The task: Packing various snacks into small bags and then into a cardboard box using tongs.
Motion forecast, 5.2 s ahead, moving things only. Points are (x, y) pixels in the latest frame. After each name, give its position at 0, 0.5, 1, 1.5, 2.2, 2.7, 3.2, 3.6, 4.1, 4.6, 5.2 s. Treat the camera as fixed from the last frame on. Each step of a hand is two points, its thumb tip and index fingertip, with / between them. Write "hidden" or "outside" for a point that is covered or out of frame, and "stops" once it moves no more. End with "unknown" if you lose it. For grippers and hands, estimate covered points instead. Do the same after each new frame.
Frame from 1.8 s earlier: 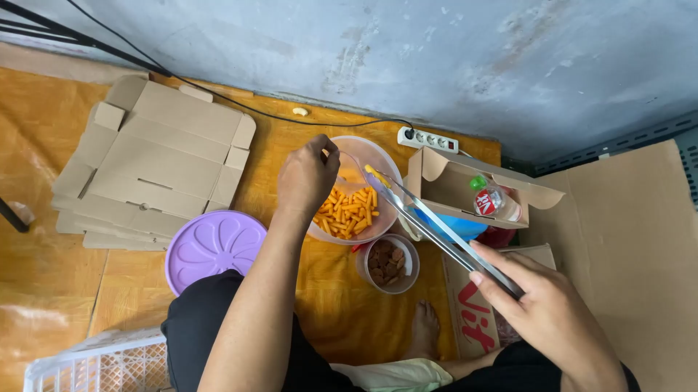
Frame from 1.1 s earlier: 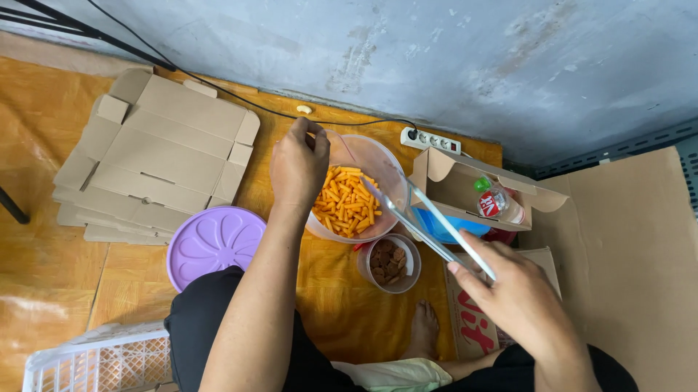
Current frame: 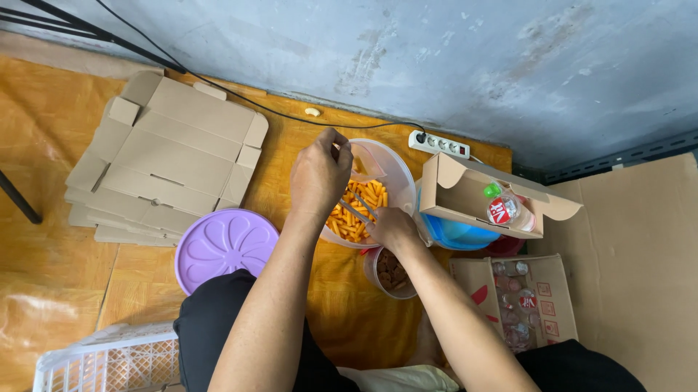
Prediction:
metal tongs: (365, 212) (370, 210) (414, 234) (436, 229) (432, 241) (430, 234) (446, 218) (468, 204) (488, 147) (530, 125) (628, 138)
clear zip bag of orange stick snacks: (363, 163) (362, 164) (355, 160) (368, 175) (366, 181) (366, 189) (361, 179) (366, 184) (405, 235) (443, 231) (520, 245)
left hand: (347, 150)/(346, 149) (345, 151)/(344, 149) (336, 144)/(334, 148) (350, 163)/(350, 165) (351, 164)/(351, 168) (355, 166)/(355, 172) (341, 153)/(342, 159) (349, 150)/(346, 163) (396, 192)/(397, 201) (433, 171)/(433, 192) (526, 215)/(524, 217)
right hand: (364, 220)/(375, 216) (382, 225)/(385, 214) (434, 270)/(435, 247) (466, 291)/(469, 253) (461, 297)/(461, 257) (461, 287)/(461, 252) (471, 280)/(476, 246) (486, 276)/(484, 242) (448, 226)/(462, 208) (491, 215)/(502, 210) (569, 223)/(583, 218)

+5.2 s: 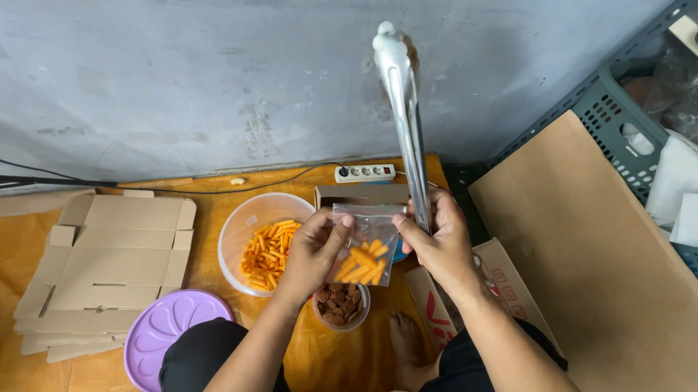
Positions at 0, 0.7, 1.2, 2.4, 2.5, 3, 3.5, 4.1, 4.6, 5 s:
metal tongs: (408, 131) (418, 126) (383, 191) (486, 127) (486, 128) (472, 127) (475, 129) (469, 131) (476, 132) (511, 139)
clear zip bag of orange stick snacks: (363, 247) (383, 243) (384, 245) (362, 217) (365, 217) (369, 217) (363, 218) (360, 217) (364, 216) (357, 216)
left hand: (351, 220)/(356, 222) (362, 245)/(361, 223) (359, 247)/(386, 249) (349, 205)/(345, 211) (357, 208)/(341, 209) (361, 244)/(355, 221) (346, 241)/(345, 234) (350, 237)/(344, 220) (378, 243)/(360, 226) (310, 279)/(293, 294)
right hand: (396, 215)/(409, 206) (411, 215)/(421, 202) (405, 262)/(412, 244) (467, 213)/(480, 198) (466, 214)/(480, 198) (459, 217)/(471, 200) (460, 216)/(474, 200) (457, 217)/(470, 201) (460, 216)/(474, 197) (473, 215)/(493, 197)

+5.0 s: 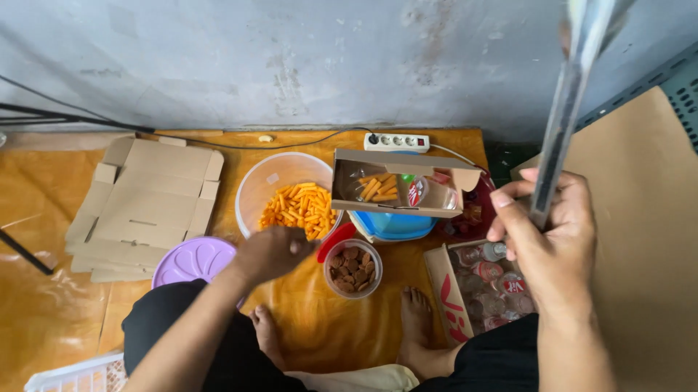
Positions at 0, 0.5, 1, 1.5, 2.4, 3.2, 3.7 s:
metal tongs: (565, 109) (570, 97) (526, 78) (545, 90) (539, 94) (495, 154) (426, 120)
clear zip bag of orange stick snacks: (375, 187) (375, 187) (375, 187) (375, 187) (375, 187) (377, 184) (315, 171)
open cardboard snack box: (399, 185) (399, 185) (399, 185) (399, 185) (399, 185) (401, 181) (335, 166)
round purple lid: (199, 272) (199, 272) (199, 272) (163, 208) (289, 199) (285, 204) (285, 204)
left hand: (317, 242)/(299, 255) (216, 260)/(219, 270) (233, 266)/(231, 272) (205, 241)/(200, 239) (300, 246)/(309, 241) (344, 194)/(332, 172) (274, 182)/(269, 163)
right hand: (499, 197)/(529, 179) (500, 174)/(528, 159) (466, 171)/(492, 155) (478, 183)/(506, 166) (488, 183)/(515, 164) (473, 187)/(471, 186) (404, 162)/(408, 160)

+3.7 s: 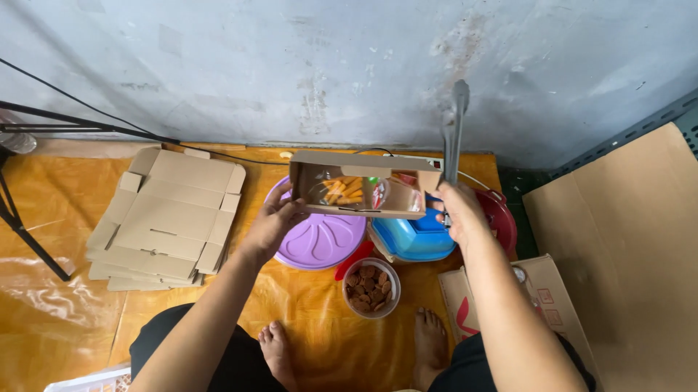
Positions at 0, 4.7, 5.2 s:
metal tongs: (453, 147) outside outside
open cardboard snack box: (361, 186) (315, 211) (315, 211)
right hand: (430, 186)/(433, 184) outside outside

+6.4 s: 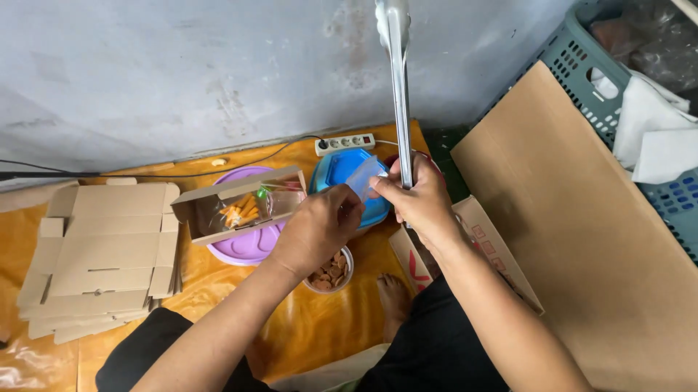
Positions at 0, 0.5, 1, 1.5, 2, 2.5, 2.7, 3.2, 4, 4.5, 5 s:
metal tongs: (400, 93) (368, 72) (369, 79) (374, 85) (343, 103) (362, 83) (326, 135) (309, 151) (317, 138) (313, 129) (316, 164)
small empty clear zip bag: (365, 180) (343, 162) (341, 172) (347, 180) (348, 190) (261, 128) (233, 119) (253, 117) (268, 100) (284, 109) (231, 122)
left hand: (360, 210)/(356, 205) (348, 188)/(341, 188) (340, 168)/(341, 173) (333, 166)/(337, 177) (333, 170)/(338, 164) (235, 116)/(232, 114) (204, 109)/(203, 111) (236, 103)/(232, 101) (267, 122)/(270, 117) (273, 138)/(267, 125) (211, 117)/(210, 108)
right hand: (372, 177)/(389, 172) (346, 160)/(364, 161) (348, 167)/(363, 163) (354, 167)/(369, 162) (350, 170)/(361, 164) (373, 155)/(375, 143) (360, 179)/(358, 150) (344, 190)/(343, 156) (340, 179)/(348, 152) (328, 176)/(338, 163) (355, 190)/(353, 174)

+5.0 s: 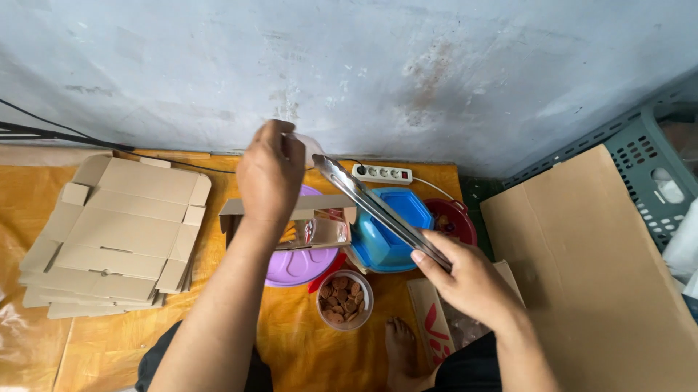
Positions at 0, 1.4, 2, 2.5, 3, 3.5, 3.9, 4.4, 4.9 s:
metal tongs: (382, 212) (478, 184) (529, 275) (536, 262) (439, 251) (423, 253) (428, 251) (444, 242) (424, 240)
blue hexagonal lid: (390, 229) (431, 215) (480, 280) stops
small empty clear zip bag: (306, 150) (318, 160) (325, 171) (342, 186) (380, 194) (396, 207) (394, 208) (393, 208) (390, 203)
left hand: (288, 141)/(289, 132) (293, 146)/(298, 138) (303, 158)/(308, 150) (329, 172)/(327, 165) (364, 181)/(364, 177) (385, 191)/(383, 188) (382, 191)/(380, 189) (382, 190)/(377, 189) (379, 187)/(375, 186)
right hand: (421, 252)/(417, 230) (467, 221)/(482, 228) (502, 297)/(513, 314) (531, 280)/(551, 300) (462, 271)/(467, 249) (440, 269)/(445, 251) (446, 267)/(450, 254) (464, 260)/(467, 247) (440, 258)/(446, 239)

